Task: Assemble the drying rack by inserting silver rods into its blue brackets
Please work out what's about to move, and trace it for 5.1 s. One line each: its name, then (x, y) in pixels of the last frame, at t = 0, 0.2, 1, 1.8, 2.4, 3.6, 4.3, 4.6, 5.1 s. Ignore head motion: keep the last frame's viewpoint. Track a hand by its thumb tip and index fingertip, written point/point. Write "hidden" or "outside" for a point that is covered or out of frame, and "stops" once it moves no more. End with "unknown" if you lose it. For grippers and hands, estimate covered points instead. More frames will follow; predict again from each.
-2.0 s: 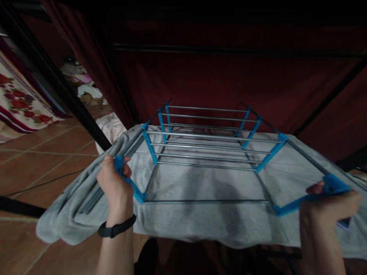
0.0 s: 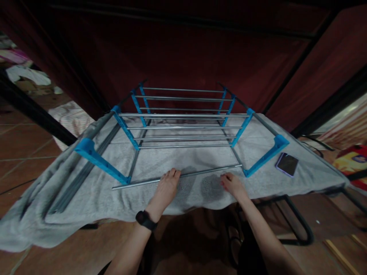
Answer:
silver metal rod: (181, 176) (190, 176) (185, 173) (188, 176) (195, 165) (182, 167) (176, 167) (177, 167) (180, 169)
left hand: (172, 181)/(180, 177) (171, 185)/(181, 180) (162, 177)/(166, 175) (176, 182)/(181, 179) (151, 168)/(139, 158) (161, 169)/(158, 169) (153, 166)/(151, 168) (155, 168)/(152, 168) (162, 171)/(160, 168)
right hand: (220, 176)/(221, 179) (222, 173)/(222, 171) (228, 169)/(228, 168) (224, 168)/(224, 167) (234, 164)/(235, 164) (223, 169)/(225, 170) stops

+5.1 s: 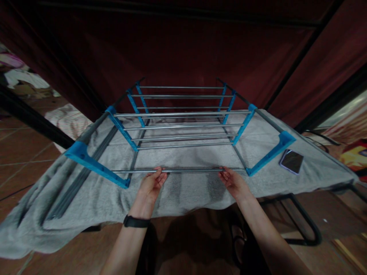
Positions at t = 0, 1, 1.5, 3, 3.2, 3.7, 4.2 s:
left hand: (162, 172)/(159, 170) (163, 171)/(161, 171) (166, 172)/(162, 171) (135, 171)/(141, 168) (132, 171)/(138, 168) (141, 170)/(146, 167) (157, 171)/(159, 169)

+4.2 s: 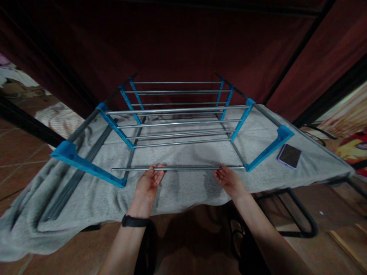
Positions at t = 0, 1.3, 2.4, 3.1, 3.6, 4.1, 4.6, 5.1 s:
silver metal rod: (179, 168) (178, 171) (183, 173) (194, 171) (200, 167) (197, 167) (194, 166) (198, 164)
left hand: (154, 169)/(155, 167) (176, 174)/(174, 171) (184, 175)/(183, 174) (190, 172)/(190, 171) (179, 167)/(179, 165) (161, 164)/(163, 162) (152, 164)/(154, 162) (142, 166)/(149, 161)
right hand: (222, 167)/(222, 166) (210, 170)/(212, 170) (201, 171)/(203, 172) (205, 169)/(207, 171) (213, 166)/(214, 168) (210, 165)/(211, 168) (208, 165)/(208, 168) (211, 163)/(209, 163)

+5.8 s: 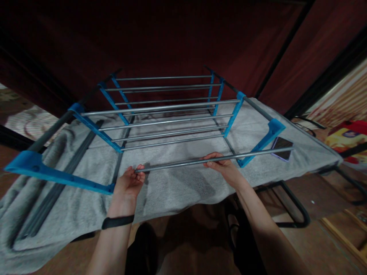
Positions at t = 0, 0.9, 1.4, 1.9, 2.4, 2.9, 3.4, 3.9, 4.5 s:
silver metal rod: (211, 160) (211, 149) (198, 152) (186, 165) (184, 167) (183, 169) (181, 169) (179, 169) (178, 170)
left hand: (135, 172)/(133, 168) (141, 186)/(138, 183) (133, 191)/(130, 189) (146, 184)/(146, 183) (143, 180)/(145, 180) (150, 178)/(149, 176) (151, 178)/(149, 177) (147, 178)/(145, 177) (144, 177)/(142, 177)
right hand: (208, 164)/(206, 160) (207, 152)/(206, 151) (195, 154)/(194, 153) (195, 159)/(196, 161) (218, 155)/(216, 154) (223, 157)/(223, 155) (226, 157)/(223, 154) (231, 157)/(229, 154) (236, 157)/(235, 154)

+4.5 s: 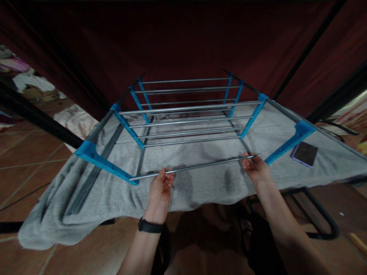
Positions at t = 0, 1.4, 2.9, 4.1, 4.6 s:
silver metal rod: (196, 167) (198, 166) (198, 167) (204, 164) (205, 164)
left hand: (166, 171)/(165, 171) (168, 170)/(168, 172) (175, 173)/(174, 172) (169, 172)/(171, 171) (170, 171)/(173, 170)
right hand: (254, 158)/(253, 155) (247, 157)/(245, 154) (222, 162)/(225, 159) stops

